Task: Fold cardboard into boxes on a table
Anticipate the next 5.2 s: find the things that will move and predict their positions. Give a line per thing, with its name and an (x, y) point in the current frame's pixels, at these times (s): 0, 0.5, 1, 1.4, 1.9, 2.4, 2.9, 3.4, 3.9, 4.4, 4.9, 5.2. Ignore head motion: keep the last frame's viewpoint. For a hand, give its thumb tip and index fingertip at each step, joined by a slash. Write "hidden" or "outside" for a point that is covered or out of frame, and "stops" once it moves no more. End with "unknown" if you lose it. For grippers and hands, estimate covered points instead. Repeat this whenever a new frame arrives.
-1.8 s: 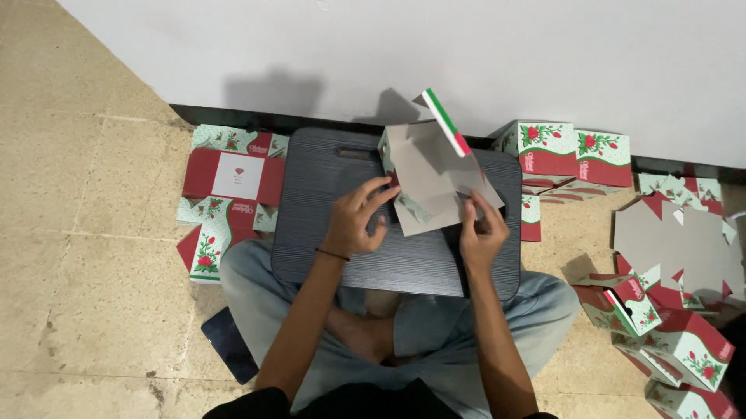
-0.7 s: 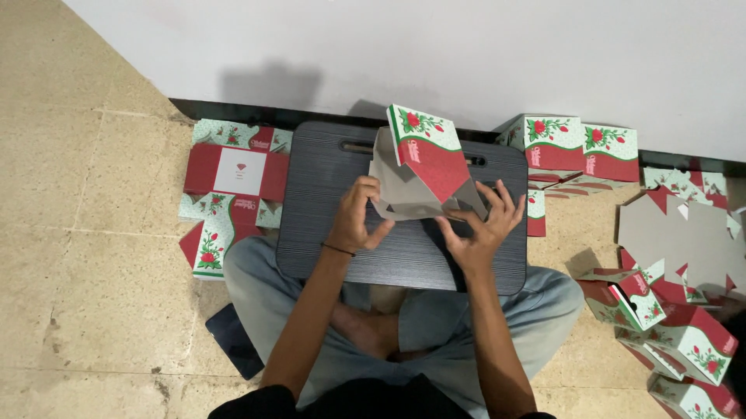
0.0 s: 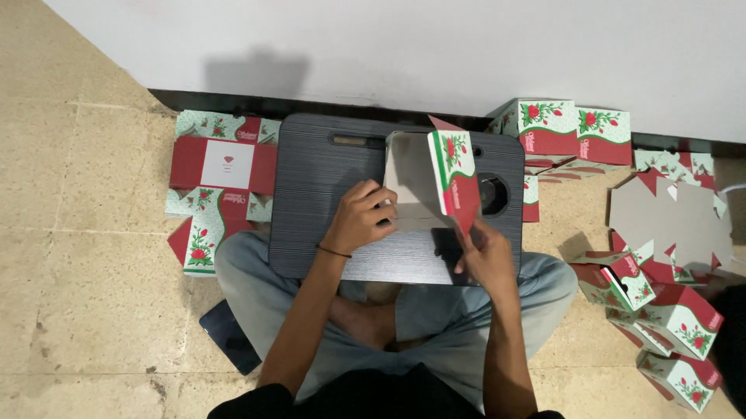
left hand: (397, 212)/(391, 219) (403, 210)/(382, 212) (367, 186)/(368, 189) (385, 195)/(379, 196) (387, 195)/(390, 196) (404, 205)/(408, 206) (415, 204)/(401, 209) (412, 222)/(403, 225) (413, 218)/(408, 223) (416, 220)/(413, 226) (421, 223)/(412, 230) (398, 225)/(389, 194)
right hand: (457, 231)/(451, 227) (430, 220)/(437, 216) (443, 201)/(459, 199) (436, 201)/(447, 202) (441, 211)/(438, 212) (441, 213)/(434, 217) (473, 254)/(457, 234) (512, 254)/(472, 237) (451, 230)/(456, 227) (444, 226)/(444, 224) (422, 234)/(420, 225) (440, 250)/(436, 228)

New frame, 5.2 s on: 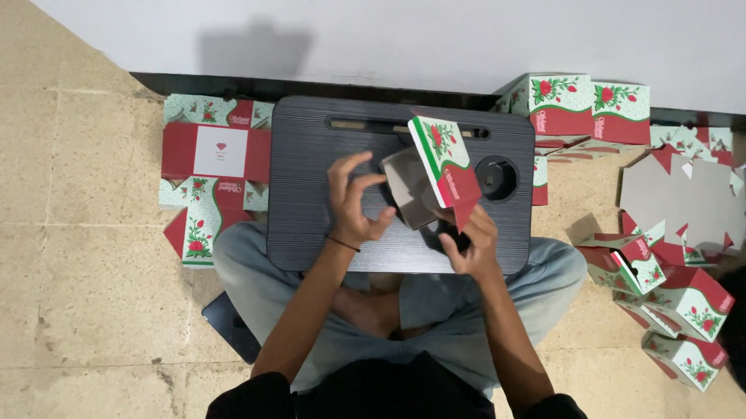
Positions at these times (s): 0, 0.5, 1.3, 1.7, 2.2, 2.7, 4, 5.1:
red and green floral gift box: (431, 177) (431, 193) (428, 170) (424, 175) (420, 173) (417, 179) (546, 194) (539, 184)
left hand: (396, 212)/(385, 179) (389, 184)/(395, 154) (390, 178)/(386, 149) (387, 218)/(388, 165) (386, 182)/(397, 169) (367, 185)/(378, 142) (339, 295)/(342, 290) (195, 247)/(164, 249)
right hand: (440, 237)/(436, 214) (464, 218)/(458, 213) (462, 189)/(467, 168) (494, 211)/(455, 184) (439, 204)/(456, 182) (419, 257)/(472, 168) (514, 215)/(549, 213) (551, 275)/(573, 269)

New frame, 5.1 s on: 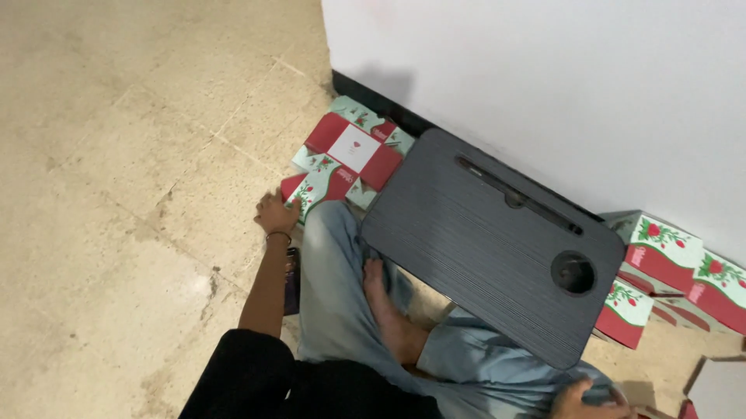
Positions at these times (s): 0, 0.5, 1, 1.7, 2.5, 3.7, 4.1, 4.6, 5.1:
die-cut floral cardboard box blank: (343, 163) (343, 163) (343, 163) (326, 146) (419, 231) (423, 232) (418, 239) stops
left hand: (299, 198)/(277, 188) (294, 193)/(277, 190) (284, 180)/(274, 189) (288, 177)/(284, 188) (345, 220)/(362, 229) (460, 321)/(486, 284) (481, 297)/(474, 286) (468, 295)/(466, 286) (414, 286)/(445, 286)

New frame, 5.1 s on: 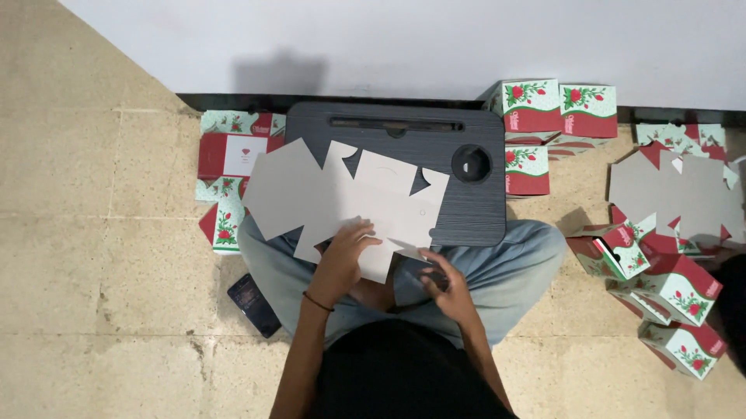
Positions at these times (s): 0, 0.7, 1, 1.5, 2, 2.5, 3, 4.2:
die-cut floral cardboard box blank: (350, 204) (368, 183) (372, 179) (366, 170) (360, 176) stops
left hand: (355, 257)/(381, 242) (380, 242)/(387, 222) (386, 254)/(389, 222) (392, 222)/(390, 214) (387, 193)/(378, 181) (381, 207)/(374, 185) (337, 228)/(340, 218) (301, 224)/(298, 222)
right hand: (420, 276)/(420, 249) (452, 206)/(451, 208) (452, 203)/(475, 203) (424, 236)/(414, 214) (402, 204)/(424, 190) (421, 202)/(419, 200) stops

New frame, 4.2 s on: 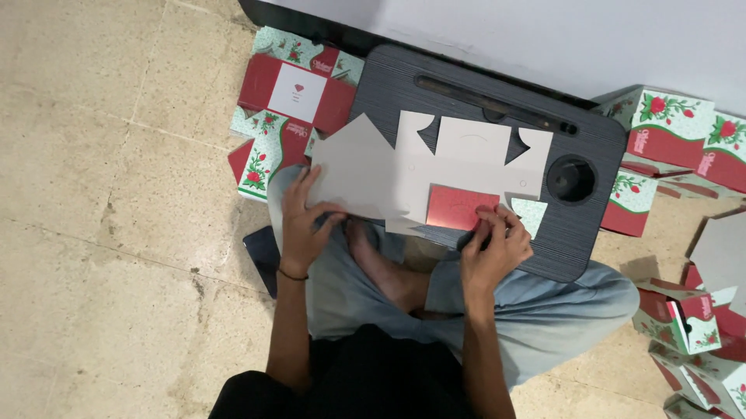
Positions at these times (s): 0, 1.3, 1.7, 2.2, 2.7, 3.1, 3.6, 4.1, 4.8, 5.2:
die-cut floral cardboard box blank: (425, 175) (415, 147) (408, 149) (344, 224) (393, 338) (588, 292) (538, 204) (534, 206) (533, 193) (524, 184)
left hand: (345, 211)/(342, 208) (337, 179)/(336, 168) (322, 199)/(327, 189) (209, 233)/(211, 201) (253, 317)/(295, 322) (212, 286)/(217, 197) (425, 252)/(447, 229) (427, 213)/(422, 215) (422, 191)/(412, 187) (424, 198)/(406, 201)
right hand: (486, 220)/(479, 217) (373, 179)/(399, 161) (384, 213)/(402, 183) (545, 300)/(539, 278) (492, 317)/(489, 284) (543, 292)/(533, 297) (523, 246)/(516, 239) (495, 257)/(456, 257) (450, 193)/(446, 195) (432, 201)/(440, 205)

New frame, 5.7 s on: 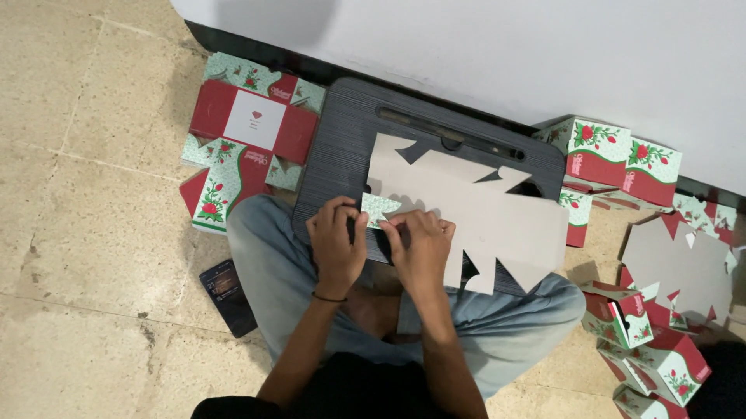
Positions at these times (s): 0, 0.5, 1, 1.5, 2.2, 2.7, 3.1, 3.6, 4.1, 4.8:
die-cut floral cardboard box blank: (464, 214) (471, 222) (471, 226) (481, 219) (470, 226) (460, 228) (463, 230) (462, 236) (418, 221) (366, 219)
left hand: (367, 212)/(358, 224) (376, 213)/(366, 210) (374, 231)/(385, 238) (416, 224)/(396, 229) (416, 240)/(418, 243) (450, 263)/(453, 259) (467, 256)/(456, 248) (470, 273)/(477, 238) (429, 258)/(421, 257) (383, 244)/(388, 234)
right hand: (379, 224)/(393, 229) (395, 225)/(409, 230) (434, 284)/(429, 257) (443, 220)/(476, 200) (455, 274)/(475, 248) (479, 272)/(474, 264) (467, 245)/(499, 238) (464, 307)/(499, 281) (460, 307)/(468, 285) (420, 265)/(439, 262)

